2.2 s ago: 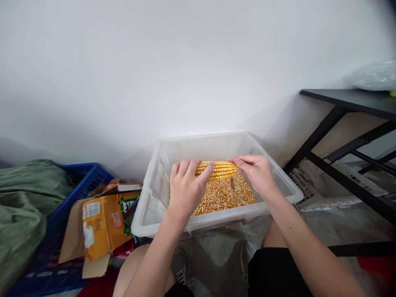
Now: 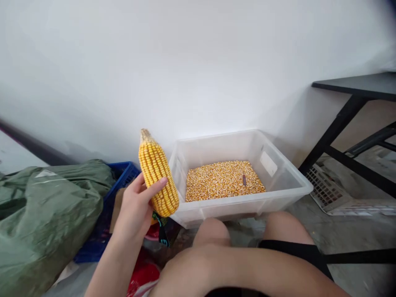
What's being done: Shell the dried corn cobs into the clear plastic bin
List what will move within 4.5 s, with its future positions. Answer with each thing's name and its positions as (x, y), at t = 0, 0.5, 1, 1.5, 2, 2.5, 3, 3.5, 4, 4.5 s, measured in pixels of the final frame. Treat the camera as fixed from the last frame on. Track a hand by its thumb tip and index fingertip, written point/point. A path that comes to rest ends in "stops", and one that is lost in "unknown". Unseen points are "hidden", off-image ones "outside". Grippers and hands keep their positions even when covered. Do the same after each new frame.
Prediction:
dried yellow corn cob: (157, 176) (206, 152) (210, 156) (211, 154) (210, 156) (185, 160) (157, 184) (201, 173) (219, 161) (210, 162)
left hand: (167, 179)/(163, 170) (210, 153)/(212, 150) (216, 159)/(214, 155) (221, 161)/(217, 156) (217, 162)/(215, 158) (195, 163)/(190, 158) (168, 184)/(166, 176) (205, 176)/(207, 166) (221, 168)/(225, 159) (213, 166)/(217, 158)
right hand: outside (231, 143)/(227, 135) (225, 139)/(223, 142) (219, 143)/(215, 145) (217, 141)/(223, 154) (206, 152)/(211, 166) unknown

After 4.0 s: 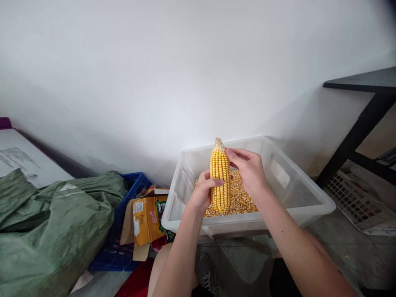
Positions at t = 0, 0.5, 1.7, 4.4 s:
dried yellow corn cob: (220, 177) (211, 177) (214, 179) (184, 176)
left hand: (223, 184)/(227, 173) (214, 181)/(220, 172) (211, 178)/(221, 168) (189, 184)/(183, 172)
right hand: (229, 150)/(225, 150) (219, 156)/(217, 159) (227, 157)/(224, 159) (168, 233)/(163, 231)

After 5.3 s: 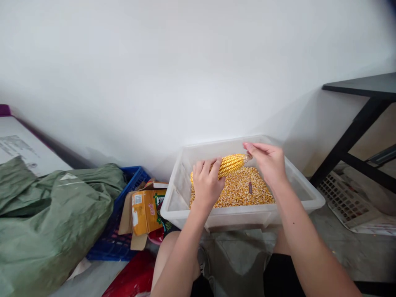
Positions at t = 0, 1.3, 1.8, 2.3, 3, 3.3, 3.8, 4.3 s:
dried yellow corn cob: (223, 167) (194, 167) (202, 170) (193, 170) (201, 167) (202, 166) (202, 166) hidden
small purple-handled screwdriver: (251, 186) hidden (253, 186) (243, 178) (216, 156) (217, 157) (219, 168) (225, 170)
left hand: (220, 174)/(224, 159) (190, 154)/(197, 155) (197, 158)/(202, 158) (188, 159)/(193, 159) (199, 156)/(203, 159) (204, 154)/(204, 156) (204, 153)/(204, 156) unknown
right hand: (245, 147)/(243, 145) (209, 200)/(203, 200) (247, 188)/(246, 189) unknown

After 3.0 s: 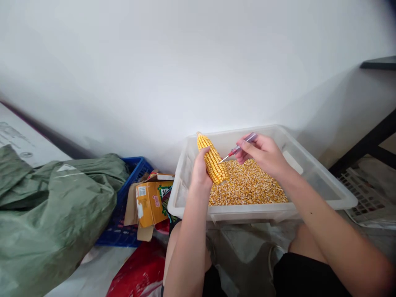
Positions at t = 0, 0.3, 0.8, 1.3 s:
small purple-handled screwdriver: (239, 148) (243, 149) (245, 164) (250, 166)
right hand: (240, 142)/(238, 146) (235, 149)/(238, 154) (234, 163)/(238, 172) (242, 169)/(242, 175)

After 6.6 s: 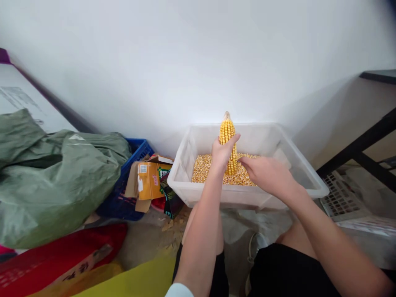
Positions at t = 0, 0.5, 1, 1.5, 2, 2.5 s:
dried yellow corn cob: (236, 142) (223, 146) (222, 146) (211, 150) (216, 146) (216, 145)
right hand: (246, 163)/(243, 166) (242, 167)/(241, 172) (241, 166)/(240, 172) (231, 165)/(229, 171) (234, 167)/(233, 172) (232, 167)/(232, 170)

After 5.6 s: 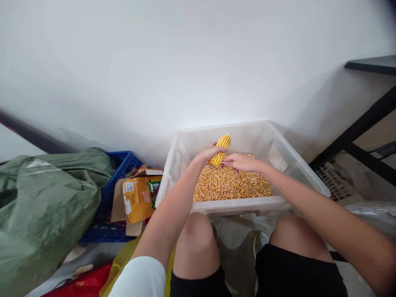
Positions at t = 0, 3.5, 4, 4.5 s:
small purple-handled screwdriver: (230, 166) (233, 160) (229, 155) (231, 164)
left hand: (228, 150)/(224, 147) (225, 144)/(229, 147) (220, 142)/(221, 144) (225, 145)/(228, 148)
right hand: (226, 164)/(224, 168) (226, 152)/(228, 159) (223, 157)/(226, 162) (223, 158)/(228, 164)

